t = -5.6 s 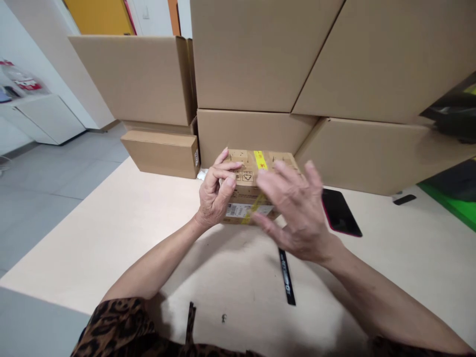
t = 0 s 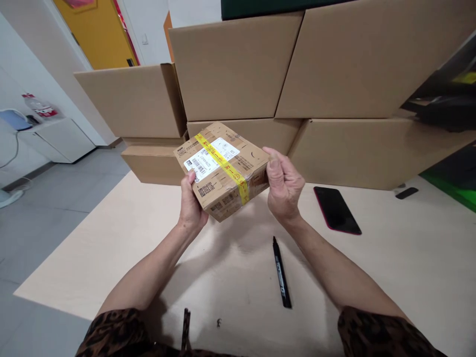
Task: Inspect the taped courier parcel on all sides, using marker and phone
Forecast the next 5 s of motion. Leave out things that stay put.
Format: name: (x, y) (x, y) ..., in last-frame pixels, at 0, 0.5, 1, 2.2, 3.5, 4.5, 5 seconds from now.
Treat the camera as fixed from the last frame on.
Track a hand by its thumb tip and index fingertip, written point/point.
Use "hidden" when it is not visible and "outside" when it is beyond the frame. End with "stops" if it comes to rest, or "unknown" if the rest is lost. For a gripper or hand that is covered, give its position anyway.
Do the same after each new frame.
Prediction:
small cardboard parcel with yellow tape: (222, 170) (228, 183) (229, 186) (227, 190) (246, 179) (233, 161) (228, 170)
left hand: (194, 167)/(202, 167) (198, 168)/(213, 167) (206, 178)/(199, 149) (220, 181)/(220, 176) (209, 178)/(207, 151) (203, 170)/(198, 153) (198, 161)/(211, 158)
right hand: (270, 161)/(261, 152) (243, 203)/(239, 158) (250, 202)/(244, 155) (244, 206)/(225, 173) (278, 184)/(264, 151) (270, 162)/(270, 152) (252, 171)/(250, 156)

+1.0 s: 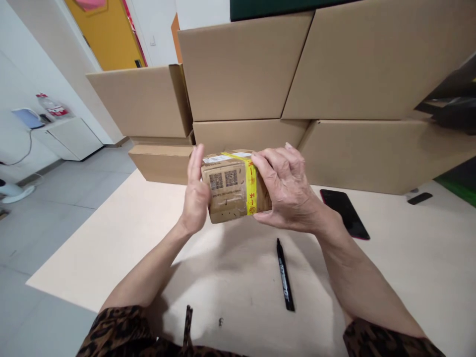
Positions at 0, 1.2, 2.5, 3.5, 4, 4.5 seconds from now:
small cardboard parcel with yellow tape: (234, 185) (232, 189) (251, 179) (239, 161) (234, 170) (249, 158)
left hand: (212, 177)/(205, 149) (226, 181)/(226, 176) (215, 177)/(213, 150) (209, 169)/(204, 152) (204, 161)/(216, 157) (223, 183)/(213, 147)
right hand: (255, 202)/(251, 155) (248, 206)/(231, 173) (284, 184)/(271, 151) (277, 162)/(276, 152) (258, 171)/(256, 156) (280, 144)/(256, 143)

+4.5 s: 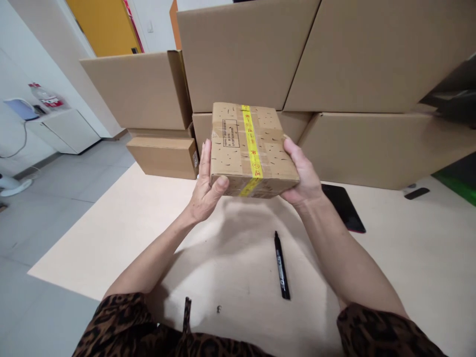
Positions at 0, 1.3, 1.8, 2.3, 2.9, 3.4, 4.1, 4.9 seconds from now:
small cardboard parcel with yellow tape: (250, 151) (250, 163) (251, 164) (249, 166) (263, 172) stops
black marker pen: (282, 266) (282, 266) (282, 266) (282, 266) (281, 267) (324, 242) (346, 216) (336, 221)
left hand: (223, 175)/(213, 139) (247, 201)/(205, 138) unknown
right hand: (281, 137)/(257, 136) (288, 150)/(278, 122) (305, 143)/(277, 118) (286, 148)/(276, 127) (291, 258)/(269, 252) (297, 239)/(295, 243) (290, 198)/(296, 203) (282, 196)/(286, 206)

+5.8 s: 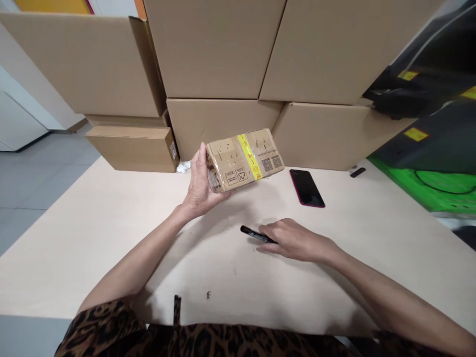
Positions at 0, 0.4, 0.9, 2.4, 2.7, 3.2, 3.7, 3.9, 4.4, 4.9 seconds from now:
small cardboard parcel with yellow tape: (244, 160) (243, 158) (241, 158) (230, 159) (232, 158) (232, 159) (228, 162) (228, 162) (240, 159) (239, 158)
smartphone with red edges: (307, 187) (307, 187) (304, 183) (273, 184) (255, 185) (254, 181) (266, 176) (269, 174) (314, 170) (310, 183)
right hand: (259, 243)/(266, 243) (272, 200)/(281, 198) (288, 187)/(316, 175) (278, 189)/(288, 168) (263, 187)/(269, 168) (259, 183)/(266, 165) (268, 181)/(275, 164) (269, 180)/(278, 163) (316, 170)/(324, 165) (313, 176)/(320, 178)

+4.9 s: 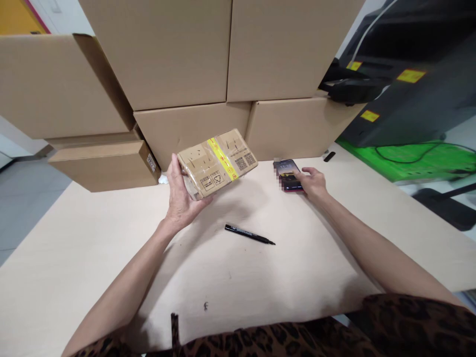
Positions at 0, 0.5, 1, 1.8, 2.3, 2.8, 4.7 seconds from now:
small cardboard parcel with yellow tape: (216, 164) (217, 164) (213, 172) (230, 166) (213, 186) (189, 163) (210, 166)
smartphone with red edges: (289, 176) (286, 173) (282, 184) stops
left hand: (219, 200)/(173, 153) (221, 201)/(173, 153) (211, 191)/(169, 149) (219, 206)/(205, 160) (189, 171)/(194, 168) (151, 165)/(168, 162) (165, 174)/(160, 142)
right hand: (292, 169)/(298, 169) (280, 180)/(298, 171) (253, 184)/(257, 155) (248, 146)/(232, 153) (225, 172)/(224, 149) (228, 175)/(233, 145) (241, 149)/(225, 151)

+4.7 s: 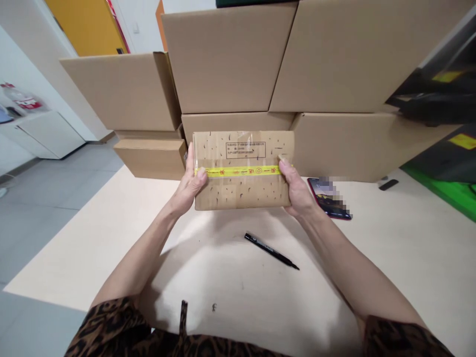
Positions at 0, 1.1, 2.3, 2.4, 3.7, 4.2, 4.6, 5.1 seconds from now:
small cardboard parcel with yellow tape: (242, 170) (249, 174) (253, 172) (248, 175) (256, 171) (241, 158) (264, 164) (272, 165)
left hand: (202, 170)/(200, 141) (176, 165)/(205, 151) (228, 195)/(222, 152) (235, 203)/(223, 151) (224, 177)/(210, 154) (214, 166)/(205, 155) (215, 166)/(231, 171) (204, 163)/(231, 180)
right hand: (279, 158)/(259, 157) (286, 166)/(286, 141) (268, 210)/(299, 139) (263, 213)/(292, 151) (284, 165)/(294, 130) (227, 225)/(221, 190) (294, 175)/(326, 119) (300, 192)/(303, 138)

